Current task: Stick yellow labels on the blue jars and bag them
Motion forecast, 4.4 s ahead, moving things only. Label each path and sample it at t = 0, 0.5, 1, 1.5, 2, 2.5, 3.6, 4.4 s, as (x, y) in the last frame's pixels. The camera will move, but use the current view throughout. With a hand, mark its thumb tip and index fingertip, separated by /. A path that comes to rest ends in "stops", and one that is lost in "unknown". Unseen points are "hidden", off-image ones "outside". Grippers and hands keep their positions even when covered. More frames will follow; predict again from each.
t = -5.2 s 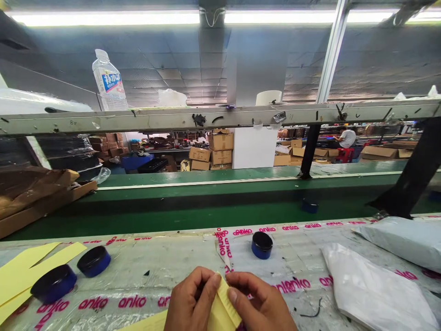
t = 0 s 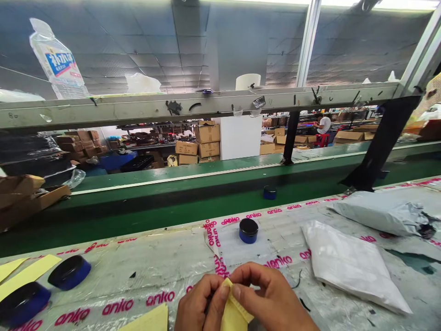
yellow label sheet: (234, 311) (234, 313) (240, 307) (241, 310) (234, 307) (210, 265) (204, 256) (204, 256)
right hand: (229, 288)/(230, 288) (232, 286)/(235, 295) (234, 278)/(239, 287) (236, 278)/(241, 286) (244, 256)/(247, 270) (257, 212)/(254, 218) (251, 222)/(257, 234) (250, 222)/(256, 234)

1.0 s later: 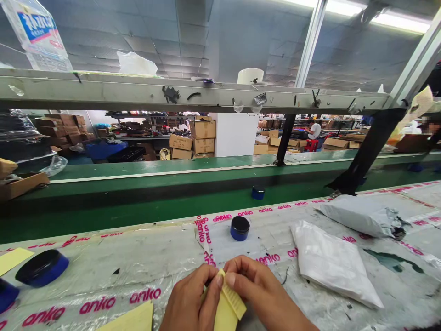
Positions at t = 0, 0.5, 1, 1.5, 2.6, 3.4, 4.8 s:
yellow label sheet: (228, 306) (229, 308) (222, 305) (199, 262) (194, 253) stops
right hand: (225, 276)/(229, 285) (227, 276)/(230, 284) (236, 255)/(238, 269) (250, 211)/(246, 216) (244, 220)/(248, 232) (243, 220)/(247, 232) (245, 224)/(244, 227)

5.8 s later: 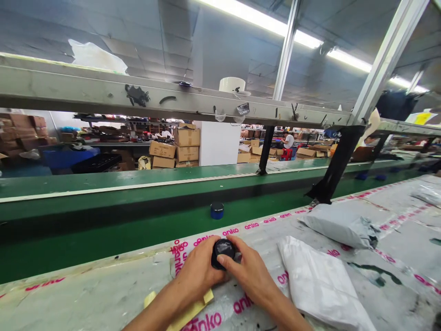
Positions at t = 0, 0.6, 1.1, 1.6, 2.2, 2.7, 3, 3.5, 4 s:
yellow label sheet: (181, 310) (181, 310) (181, 310) (181, 310) (172, 308) outside outside outside outside
blue jar with black lid: (217, 211) (207, 209) (191, 219) (61, 295) outside outside stops
left hand: (223, 273)/(224, 243) (198, 220)/(201, 214) (207, 230)/(206, 197) (92, 294)/(100, 256) outside outside/(133, 289) (189, 311)/(191, 328) (189, 314)/outside (185, 313)/outside
right hand: (227, 252)/(228, 235) (208, 211)/(213, 202) (200, 218)/(209, 202) (200, 284)/(201, 268) (196, 300)/(196, 277) (188, 304)/(188, 281) (195, 317)/(196, 295) (199, 314)/(196, 326) (199, 311)/(195, 313)

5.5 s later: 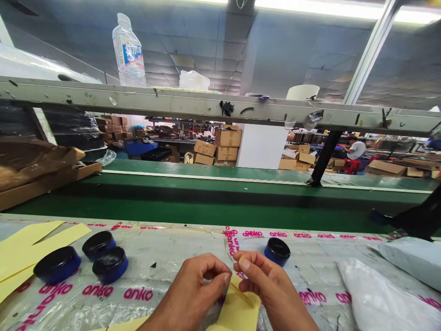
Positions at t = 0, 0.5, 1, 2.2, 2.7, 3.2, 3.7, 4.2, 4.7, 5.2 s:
yellow label sheet: (238, 309) (234, 291) stops
blue jar with black lid: (110, 265) (98, 273) (123, 267) (230, 250) (227, 252) (218, 244) (218, 243) (220, 244) stops
left hand: (230, 276)/(233, 283) (113, 269)/(112, 233) (134, 258)/(122, 229) (234, 259)/(219, 215) (231, 264)/(218, 220) (216, 252)/(208, 217) (214, 252)/(207, 218) (217, 253)/(210, 220) stops

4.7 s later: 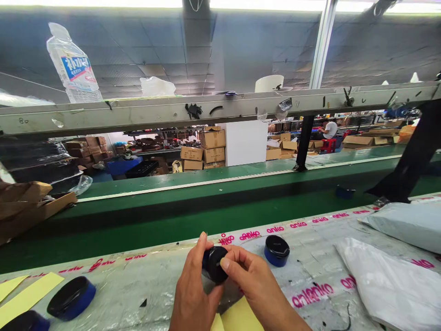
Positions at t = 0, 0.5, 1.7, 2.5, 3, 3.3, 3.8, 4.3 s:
blue jar with black lid: (216, 263) (216, 263) (217, 265) (217, 265) (218, 267) (220, 267) (199, 256) (138, 289)
left hand: (216, 273)/(202, 236) (216, 273)/(203, 238) (215, 276)/(205, 238) (214, 279)/(206, 240) (219, 276)/(203, 236) (223, 275)/(204, 235) (203, 267)/(189, 228) (135, 306)/(136, 263)
right hand: (221, 258)/(228, 273) (222, 258)/(227, 273) (223, 262)/(232, 278) (223, 261)/(229, 275) (229, 255)/(230, 259) (223, 259)/(226, 257) (234, 250)/(232, 252) (227, 262)/(227, 260)

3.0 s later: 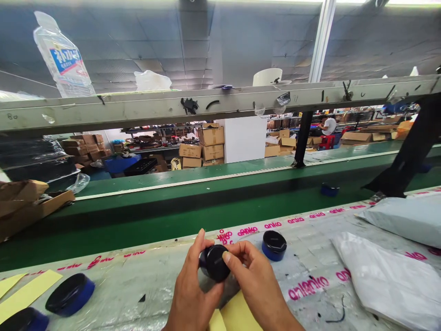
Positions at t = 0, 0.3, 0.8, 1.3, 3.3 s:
blue jar with black lid: (216, 262) (218, 263) (197, 252) (136, 285) (130, 295)
blue jar with black lid: (70, 294) (70, 294) (70, 294) (70, 294) (106, 290)
left hand: (216, 271)/(201, 232) (220, 270)/(201, 231) (201, 263)/(187, 225) (133, 302)/(133, 260) (102, 307)/(88, 254)

